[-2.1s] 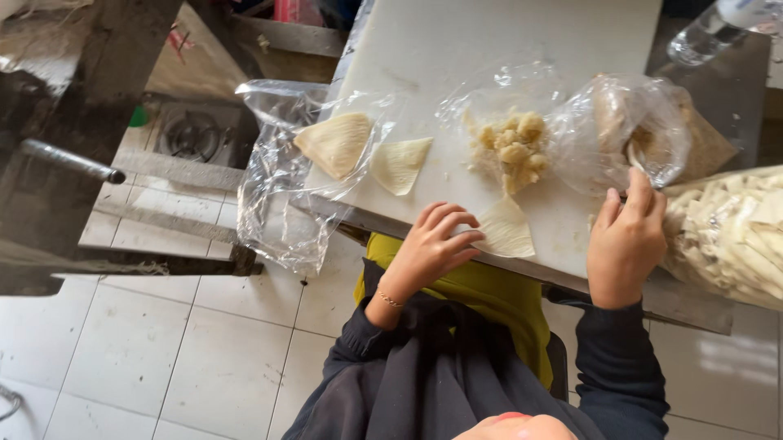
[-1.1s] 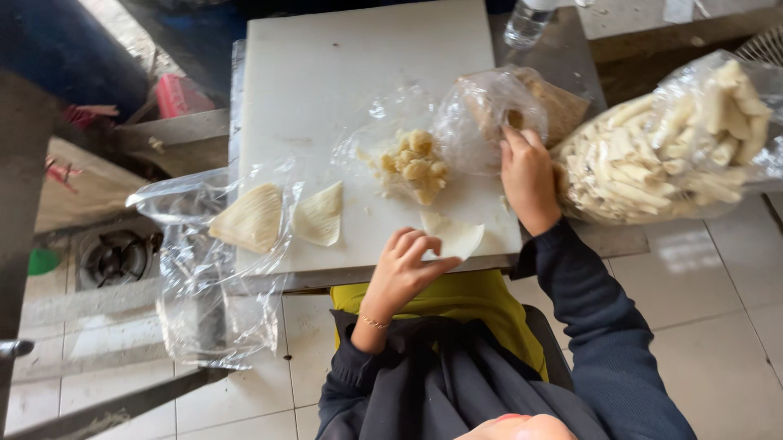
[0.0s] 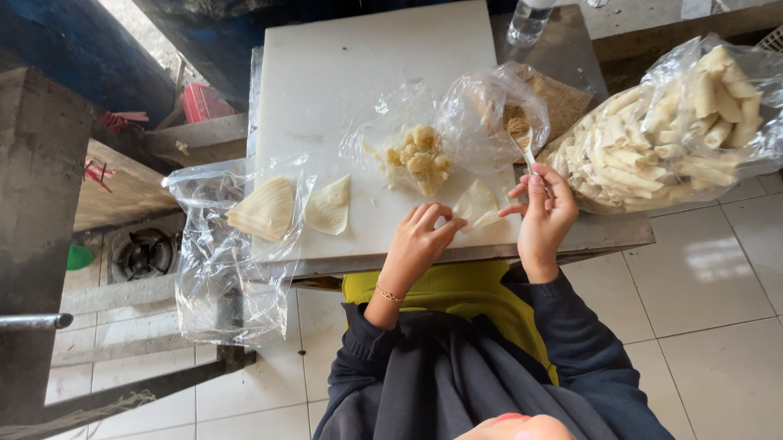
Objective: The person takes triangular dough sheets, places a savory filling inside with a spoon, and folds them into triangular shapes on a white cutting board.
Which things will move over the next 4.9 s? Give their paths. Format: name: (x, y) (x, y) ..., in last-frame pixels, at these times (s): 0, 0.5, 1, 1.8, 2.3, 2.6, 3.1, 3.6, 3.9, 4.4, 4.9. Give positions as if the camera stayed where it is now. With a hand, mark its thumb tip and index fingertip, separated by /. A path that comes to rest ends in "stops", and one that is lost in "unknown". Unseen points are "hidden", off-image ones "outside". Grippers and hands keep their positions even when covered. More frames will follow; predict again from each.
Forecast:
white plastic spoon: (525, 147) (508, 222) (495, 233) (524, 188) (518, 136) (515, 128) stops
triangular dough sheet: (477, 208) (473, 217) (470, 220) (470, 220) (470, 222) (472, 218) (469, 216) (465, 211) (464, 206) stops
left hand: (453, 230)/(463, 221) (451, 238)/(450, 233) (451, 244)/(451, 238) (449, 241)/(455, 232) (449, 245)/(459, 228) (448, 245)/(461, 230) (454, 249)/(461, 236) (456, 226)/(455, 222) (455, 219)/(457, 212) (463, 225)/(460, 220) (464, 221)/(460, 216)
right hand: (535, 178)/(531, 166) (546, 248)/(534, 241) (535, 257)/(525, 250) (560, 222)/(549, 211) (519, 175)/(534, 135) (520, 226)/(515, 220) (479, 253)/(482, 229) (473, 228)/(475, 221) (471, 217)/(474, 213) (474, 227)/(472, 215) (475, 222)/(472, 209)

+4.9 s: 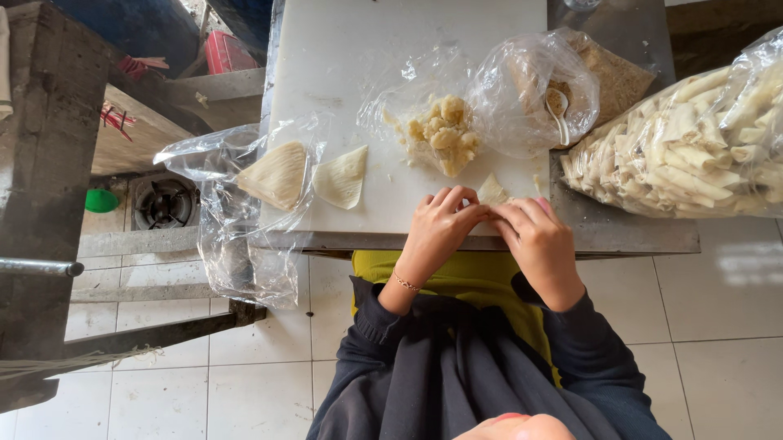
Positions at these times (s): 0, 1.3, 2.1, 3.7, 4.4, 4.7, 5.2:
white plastic spoon: (559, 115) (559, 115) (559, 115) (559, 115) (567, 131) (569, 107) (576, 139)
triangular dough sheet: (340, 178) (340, 178) (340, 178) (336, 181) (472, 216) (482, 219) (484, 216)
left hand: (486, 217)/(481, 211) (481, 210)/(486, 192) (482, 210)/(485, 186) (344, 209)/(339, 207) (489, 252)/(498, 242) (471, 248)/(477, 233) (469, 240)/(472, 233)
right hand: (498, 218)/(496, 205) (499, 204)/(493, 192) (498, 195)/(496, 182) unknown

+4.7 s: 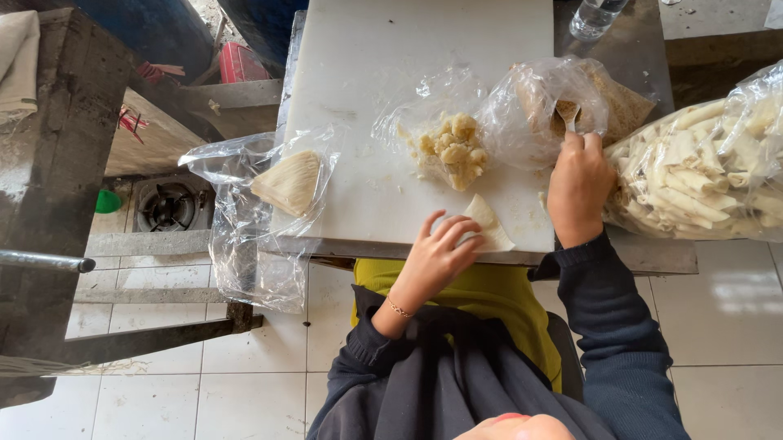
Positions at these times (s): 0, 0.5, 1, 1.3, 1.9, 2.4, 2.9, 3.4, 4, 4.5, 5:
white plastic spoon: (570, 123) (577, 152) (538, 218) (515, 247) (513, 247) (593, 172) (559, 130) stops
right hand: (569, 148)/(569, 134) (588, 181)/(591, 169) (573, 250)/(576, 241) (553, 264)/(555, 259) (548, 261)/(544, 266) (604, 207)/(610, 198) (538, 254)/(532, 249) (495, 255)/(510, 235) (492, 256)/(500, 230) (499, 258)/(491, 233) (497, 258)/(488, 236)

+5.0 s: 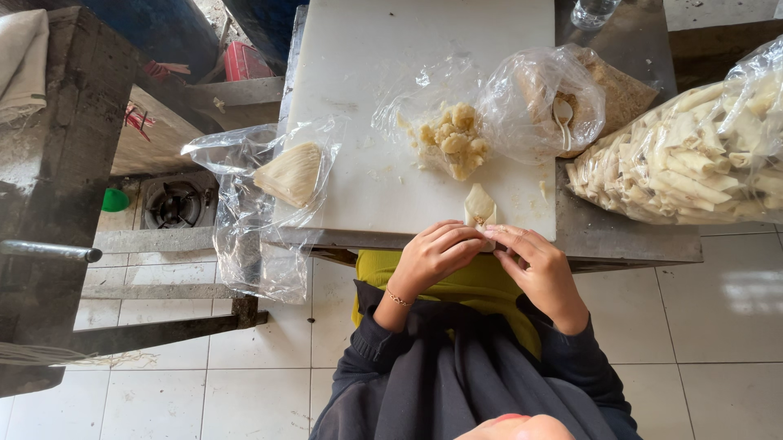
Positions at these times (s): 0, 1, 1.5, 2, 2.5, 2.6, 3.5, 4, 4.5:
left hand: (472, 251)/(482, 239) (474, 218)/(473, 213) (476, 231)/(474, 222) (474, 226)/(474, 220) (469, 222)/(476, 214) (472, 223)/(472, 215) (470, 217)/(473, 206) (474, 223)/(475, 211) (475, 222)/(477, 204)
right hand: (497, 252)/(488, 229) (488, 217)/(490, 211) (482, 213)/(487, 206) (487, 223)/(486, 214) (486, 221)/(481, 208) (487, 218)/(480, 208) (483, 209)/(477, 199) (489, 220)/(487, 207) (486, 214)/(482, 200)

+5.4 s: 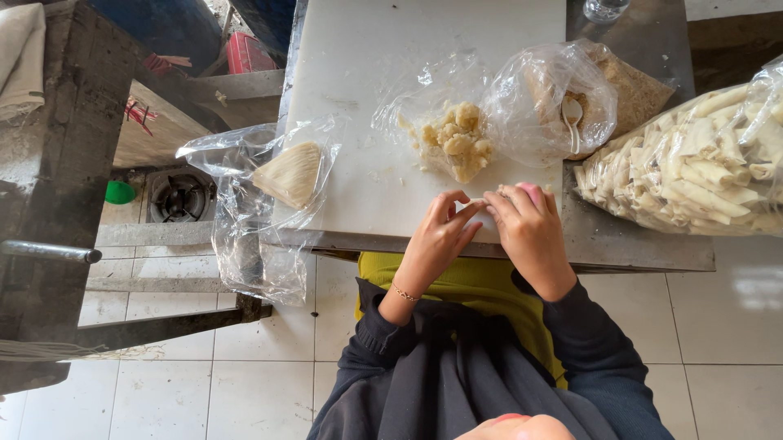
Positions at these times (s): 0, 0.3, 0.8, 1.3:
triangular dough sheet: (482, 203) (488, 198) (501, 193) hidden
left hand: (478, 226)/(482, 201) (478, 224)/(480, 196) (450, 240)/(455, 220) (253, 300)/(253, 294)
right hand: (493, 209)/(489, 192) (507, 219)/(490, 192) (520, 209)/(524, 192) unknown

